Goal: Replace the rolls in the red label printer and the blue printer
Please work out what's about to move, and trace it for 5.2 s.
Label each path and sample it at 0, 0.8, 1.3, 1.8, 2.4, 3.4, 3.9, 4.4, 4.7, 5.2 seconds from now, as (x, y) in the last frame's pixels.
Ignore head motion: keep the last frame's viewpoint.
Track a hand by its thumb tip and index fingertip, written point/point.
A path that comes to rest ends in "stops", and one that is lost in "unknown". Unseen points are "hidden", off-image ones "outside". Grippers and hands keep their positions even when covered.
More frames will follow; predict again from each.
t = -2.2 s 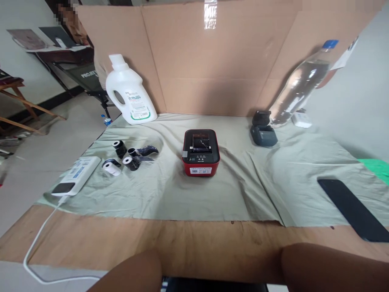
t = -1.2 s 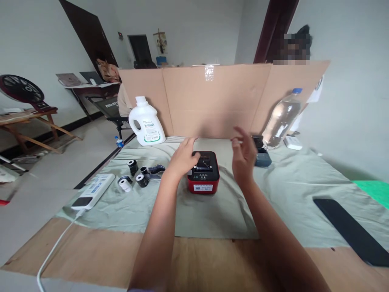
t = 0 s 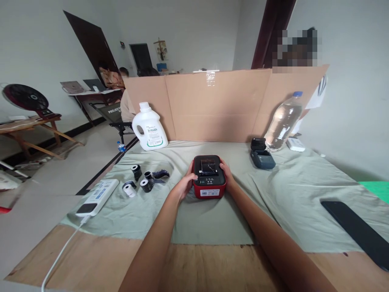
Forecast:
thick black roll: hidden hidden (207, 167) (207, 167) (207, 167) (206, 165) (209, 164) (204, 164) (206, 160) (201, 159)
left hand: (197, 178)/(200, 161) (197, 178)/(195, 161) (197, 176)/(194, 160) (196, 174)/(195, 160) (196, 174)/(195, 160) (196, 174)/(196, 159) (196, 174)/(196, 159) (192, 166)/(194, 159) (203, 157)/(204, 162) (202, 162)/(202, 155)

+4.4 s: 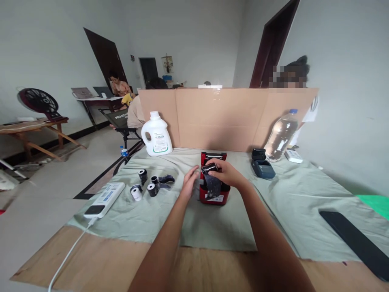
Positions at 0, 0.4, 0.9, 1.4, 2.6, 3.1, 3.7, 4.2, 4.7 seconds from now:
thick black roll: (210, 170) (212, 167) (208, 166) (209, 163) (206, 162) (165, 162) (163, 168) stops
thin black roll: (154, 181) (154, 181) (154, 181) (154, 181) (154, 181) (154, 181) (154, 181) (161, 175) (171, 164)
left hand: (199, 172)/(200, 165) (210, 164)/(210, 168) (210, 168)/(209, 162) (208, 168)/(208, 159) (187, 176)/(188, 177) unknown
right hand: (210, 173)/(206, 168) (213, 170)/(207, 163) (209, 166)/(209, 161) (211, 166)/(206, 159) (205, 166)/(205, 157) (163, 164)/(159, 160) (161, 168)/(152, 165) (161, 173)/(155, 169) (176, 163)/(179, 163)

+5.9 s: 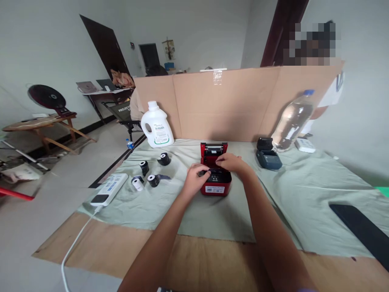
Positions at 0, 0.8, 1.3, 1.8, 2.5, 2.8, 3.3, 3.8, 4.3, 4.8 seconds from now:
left hand: (208, 171)/(210, 171) (207, 169)/(208, 171) (208, 165)/(209, 165) (202, 170)/(206, 155) (202, 166)/(206, 157) (202, 170)/(205, 157) (202, 165)/(204, 156) (202, 160)/(205, 155) (202, 167)/(204, 155) (202, 171)/(204, 154)
right hand: (218, 164)/(216, 166) (226, 166)/(224, 154) (226, 165)/(225, 154) (225, 166)/(224, 153) (229, 164)/(223, 154) (226, 169)/(222, 155) (230, 165)/(223, 156) (230, 162)/(223, 154) (226, 164)/(220, 157) (225, 168)/(221, 157)

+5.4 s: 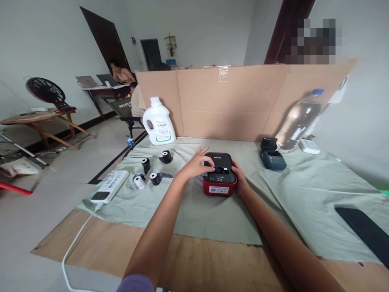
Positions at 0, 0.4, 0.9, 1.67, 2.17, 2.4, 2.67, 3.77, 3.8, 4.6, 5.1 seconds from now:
red and black label printer: (219, 174) (218, 174) (217, 174) (205, 157) (170, 142) (169, 144) stops
thick black roll: (166, 157) (167, 156) (162, 161) (161, 163) (161, 163) (161, 163) (161, 163) (229, 180) (228, 180) (232, 188) (225, 192)
left hand: (216, 170)/(214, 169) (173, 157)/(172, 149) (167, 157)/(163, 156) (194, 150)/(197, 148) (164, 135)/(164, 136) (160, 138)/(161, 139) (156, 157)/(160, 154) (229, 187)/(226, 183) (229, 188)/(226, 183) (198, 171)/(203, 177) (228, 196)/(227, 188)
right hand: (231, 166)/(227, 157) (231, 166)/(228, 157) (231, 166)/(228, 157) (206, 172)/(213, 147) (170, 148)/(178, 131) (170, 150)/(176, 136) (193, 162)/(196, 152) (229, 185)/(227, 171) (228, 185)/(227, 170) (239, 184)/(226, 174) (254, 164)/(260, 157)

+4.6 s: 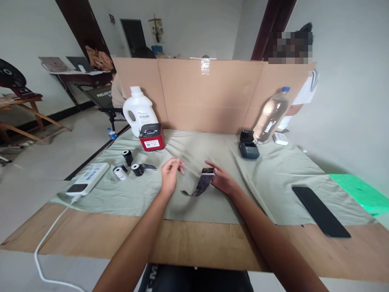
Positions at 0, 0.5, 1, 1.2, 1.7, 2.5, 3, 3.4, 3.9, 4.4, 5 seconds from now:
thick black roll: (208, 174) (203, 178) (203, 179) (202, 177) (193, 172) (206, 167) stops
small dark blue printer: (249, 148) (248, 147) (247, 148) (234, 154) (208, 172) (208, 177) stops
left hand: (177, 160)/(183, 165) (206, 182)/(206, 175) (206, 182)/(206, 175) (205, 181)/(205, 175) (195, 172)/(197, 167) (196, 169)/(199, 165) (201, 180)/(206, 170) (201, 180)/(207, 170) (201, 179)/(204, 167) (201, 178)/(205, 169) (206, 181)/(207, 179)
right hand: (214, 170)/(205, 162) (231, 153)/(236, 147) (240, 151)/(253, 145) (227, 160)/(243, 149) (205, 182)/(216, 167) (214, 166)/(209, 164) (214, 165)/(209, 162) (213, 164)/(209, 163) (213, 168)/(211, 165) (214, 168)/(208, 166) (211, 154)/(211, 149)

